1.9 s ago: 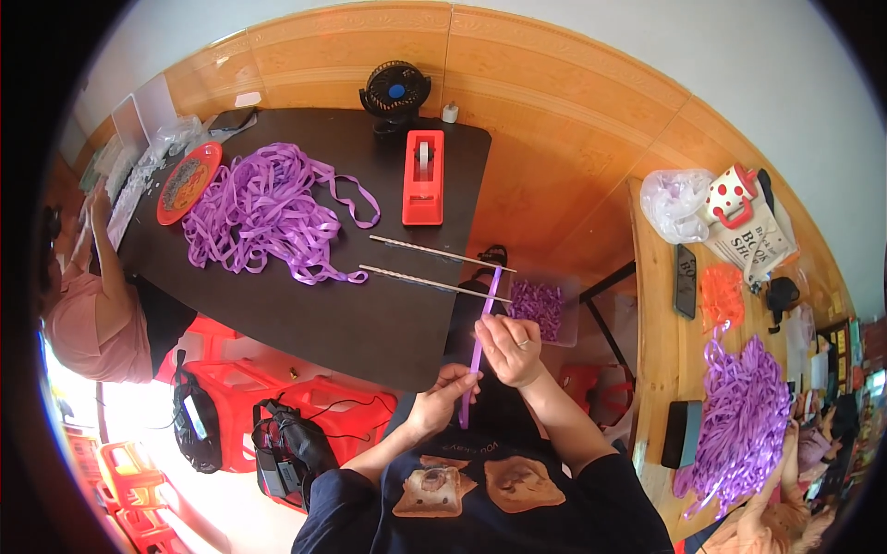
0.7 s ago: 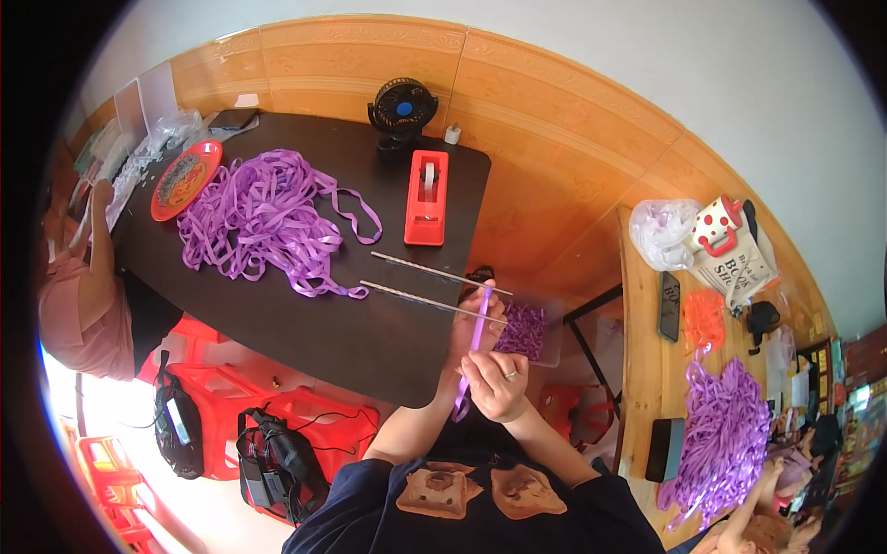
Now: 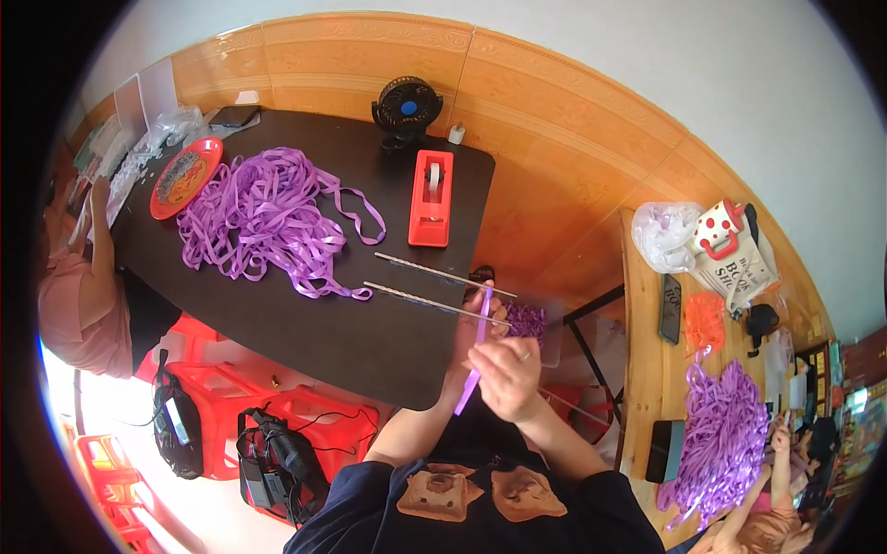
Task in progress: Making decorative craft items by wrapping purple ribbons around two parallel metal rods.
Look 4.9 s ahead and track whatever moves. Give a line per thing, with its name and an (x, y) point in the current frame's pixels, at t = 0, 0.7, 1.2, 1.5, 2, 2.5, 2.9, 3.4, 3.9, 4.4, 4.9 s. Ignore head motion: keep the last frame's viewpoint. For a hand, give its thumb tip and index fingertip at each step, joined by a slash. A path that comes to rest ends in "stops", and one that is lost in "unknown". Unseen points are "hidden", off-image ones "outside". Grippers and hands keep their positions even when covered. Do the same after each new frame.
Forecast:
purple ribbon: (480, 339) (487, 289) (484, 300) (482, 311) (482, 311) (479, 321) stops
left hand: (481, 295)/(493, 286) (479, 301)/(485, 296) (485, 301)/(483, 285) (486, 301)/(490, 295) (488, 302)/(495, 300) (482, 302)/(488, 300) (484, 321)/(489, 314) (475, 364)/(480, 361) (466, 374)/(473, 372) (462, 381)/(472, 385) (465, 393)/(476, 395)
right hand: (480, 372)/(475, 354) (490, 260)/(485, 264) (487, 283)/(480, 287) (487, 305)/(481, 308) (508, 350)/(510, 344) (476, 369)/(481, 364) (469, 400)/(470, 389) (468, 405)/(463, 392) (485, 393)/(488, 376) (477, 356)/(473, 342) (471, 352)/(473, 341)

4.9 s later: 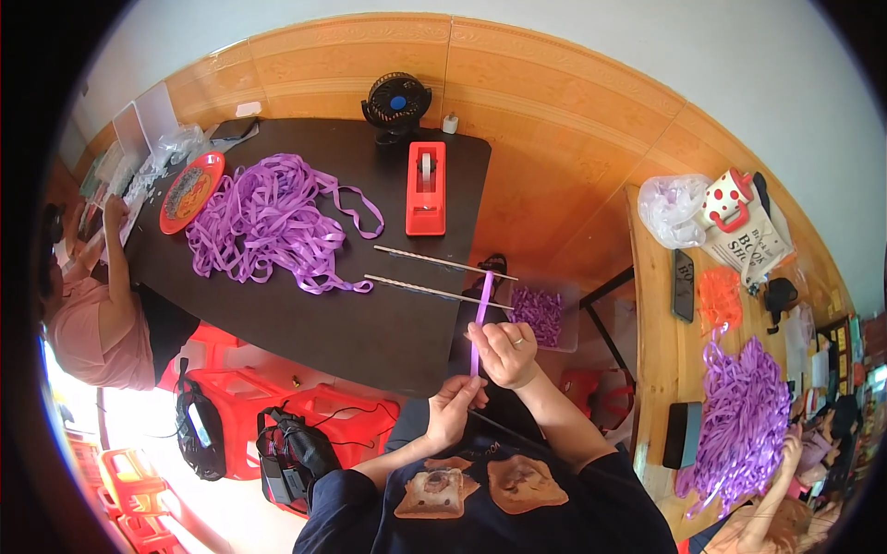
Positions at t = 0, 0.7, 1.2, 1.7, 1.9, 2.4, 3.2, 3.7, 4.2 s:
purple ribbon: (481, 313) (493, 272) (487, 285) (482, 290) stops
left hand: (473, 381)/(484, 383) (493, 345)/(491, 326) (485, 290)/(477, 270) (484, 295)/(491, 289) (482, 295)/(490, 291) (482, 313)/(488, 309) (466, 299)/(481, 317) (463, 298)/(485, 314) (447, 292)/(497, 306)
right hand: (475, 339)/(475, 327) (493, 246)/(500, 257) (488, 268)/(487, 275) (497, 308)/(490, 296) (490, 314)/(483, 304) (481, 315)/(473, 316) (477, 311)/(475, 319) (475, 311)/(473, 317) (493, 333)/(491, 336)

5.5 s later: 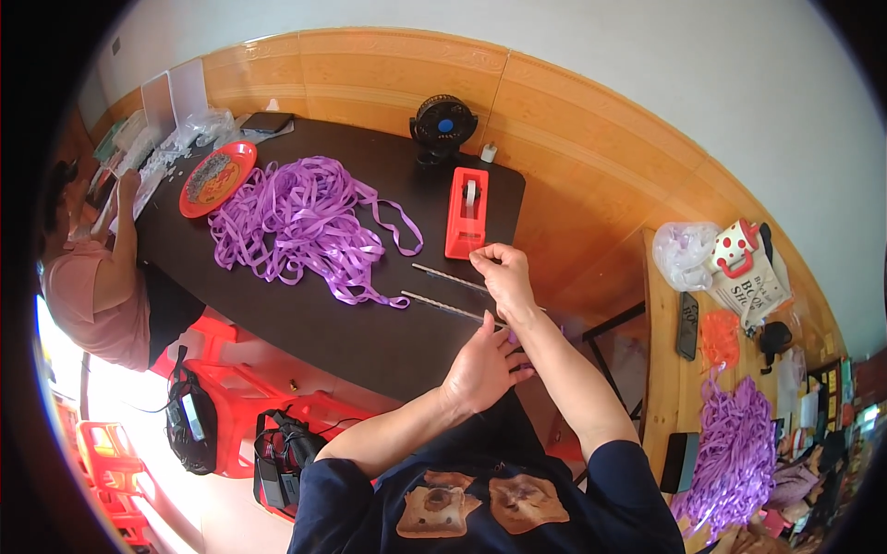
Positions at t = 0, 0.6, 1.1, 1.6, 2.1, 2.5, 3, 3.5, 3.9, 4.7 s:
purple ribbon: (513, 337) (514, 321) (513, 321) (511, 324) (517, 311) (513, 322) stops
right hand: (474, 251)/(476, 258) (527, 314)/(529, 323) (518, 319)/(526, 325) (510, 318)/(523, 324) (508, 319)/(524, 321) (521, 324)/(522, 330) (515, 321)/(504, 320) (505, 319)/(496, 319) (510, 321)/(499, 311) (517, 315)/(523, 288)

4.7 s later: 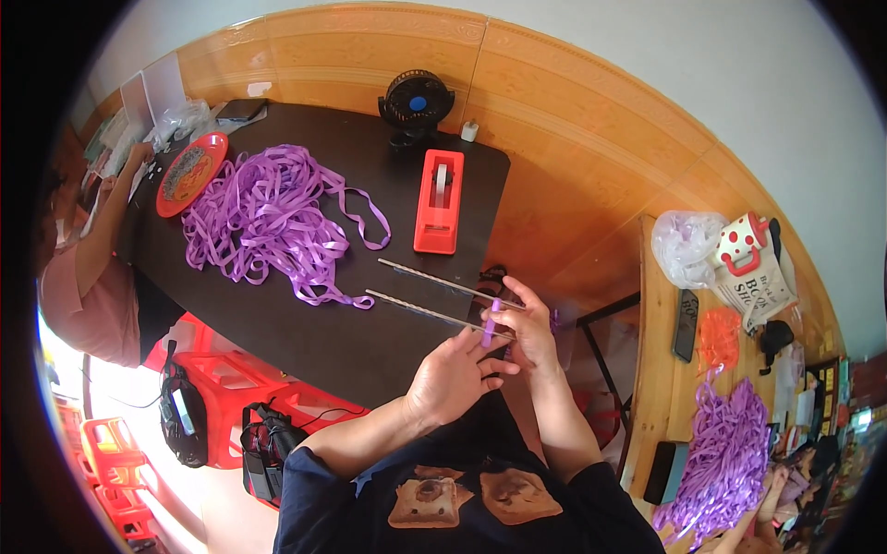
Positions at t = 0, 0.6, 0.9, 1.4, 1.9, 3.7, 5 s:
purple ribbon: hidden hidden hidden hidden hidden (345, 312) (450, 333)
left hand: (466, 328)/(500, 333) (465, 328)/(504, 331) (464, 327)/(505, 331) (461, 325)/(503, 332) (460, 325)/(500, 331) (430, 371)/(437, 363) (264, 240)/(269, 220)
right hand: (496, 313)/(506, 281) (498, 313)/(500, 281) (517, 292)/(486, 280) (527, 296)/(489, 282) (496, 308)/(495, 283) (475, 391)/(479, 367) (571, 376)/(578, 365)

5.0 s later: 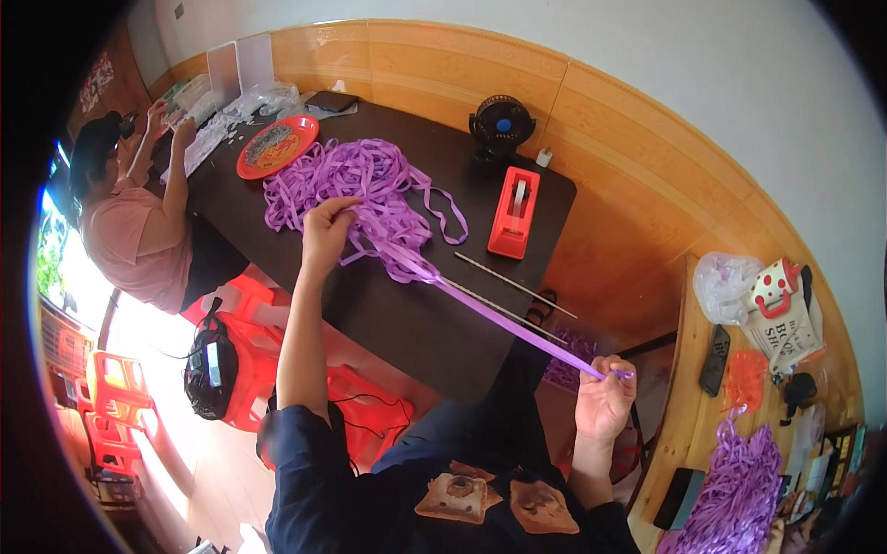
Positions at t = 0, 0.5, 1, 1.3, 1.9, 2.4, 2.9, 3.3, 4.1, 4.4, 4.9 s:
purple ribbon: (510, 325) (546, 377) (548, 377) (555, 388) (594, 397) (566, 382) (560, 362) (557, 362) (570, 382) (564, 397) (554, 407)
left hand: (348, 217)/(357, 201) (338, 208)/(340, 189) (565, 398)/(582, 372) (580, 396)/(594, 383) (574, 423)/(586, 420) (564, 392)/(577, 387) (567, 364)/(590, 329) (563, 365)/(591, 303) (566, 388)/(568, 391) (557, 400)/(562, 398) (555, 406)/(558, 410)
right hand: (610, 379)/(618, 369) (618, 386)/(625, 378) (570, 390)/(592, 358) (586, 398)/(606, 365) (622, 379)/(626, 369) (581, 372)/(581, 370) (541, 391)/(543, 392) (523, 413)/(526, 410) (589, 387)/(604, 361) (570, 399)/(570, 390) (567, 407)/(571, 398)

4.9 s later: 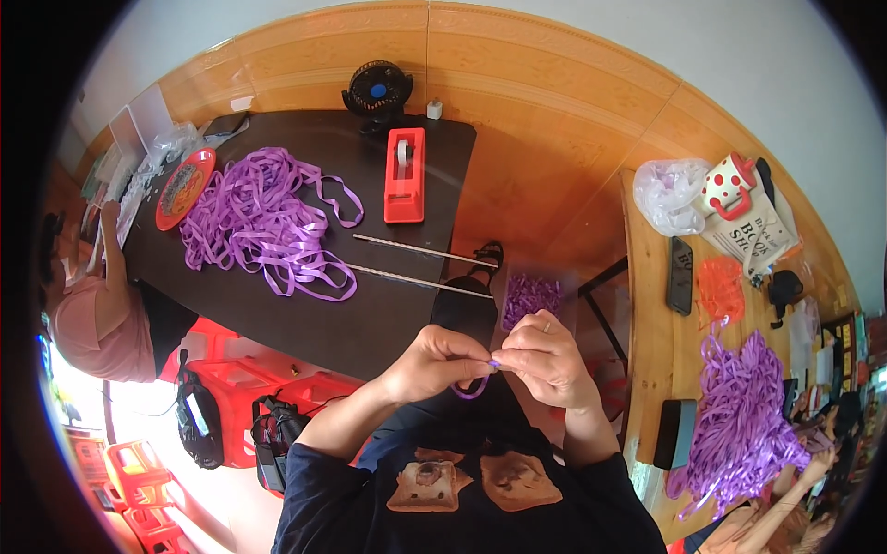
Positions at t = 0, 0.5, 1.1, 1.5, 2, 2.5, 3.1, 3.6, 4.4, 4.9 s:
purple ribbon: (486, 373) (493, 366) (504, 360) (503, 325) (479, 265) (477, 313) (463, 342) (461, 346) (465, 340) (467, 332)
left hand: (488, 370)/(493, 374) (487, 361)/(488, 358) (491, 370)/(494, 375) (499, 338)/(501, 341) (475, 293)/(476, 289) (475, 361)/(479, 360) (455, 387)/(455, 390) (454, 388)/(455, 381) (457, 388)/(458, 390) (452, 395)/(460, 393)
right hand: (502, 369)/(500, 359) (507, 358)/(506, 346) (526, 337)/(521, 329) (525, 275)/(516, 268) (485, 237)/(479, 231) (478, 326)/(474, 315) (443, 428)/(435, 428) (440, 434)/(432, 437) (492, 339)/(489, 323) (457, 366)/(454, 352)

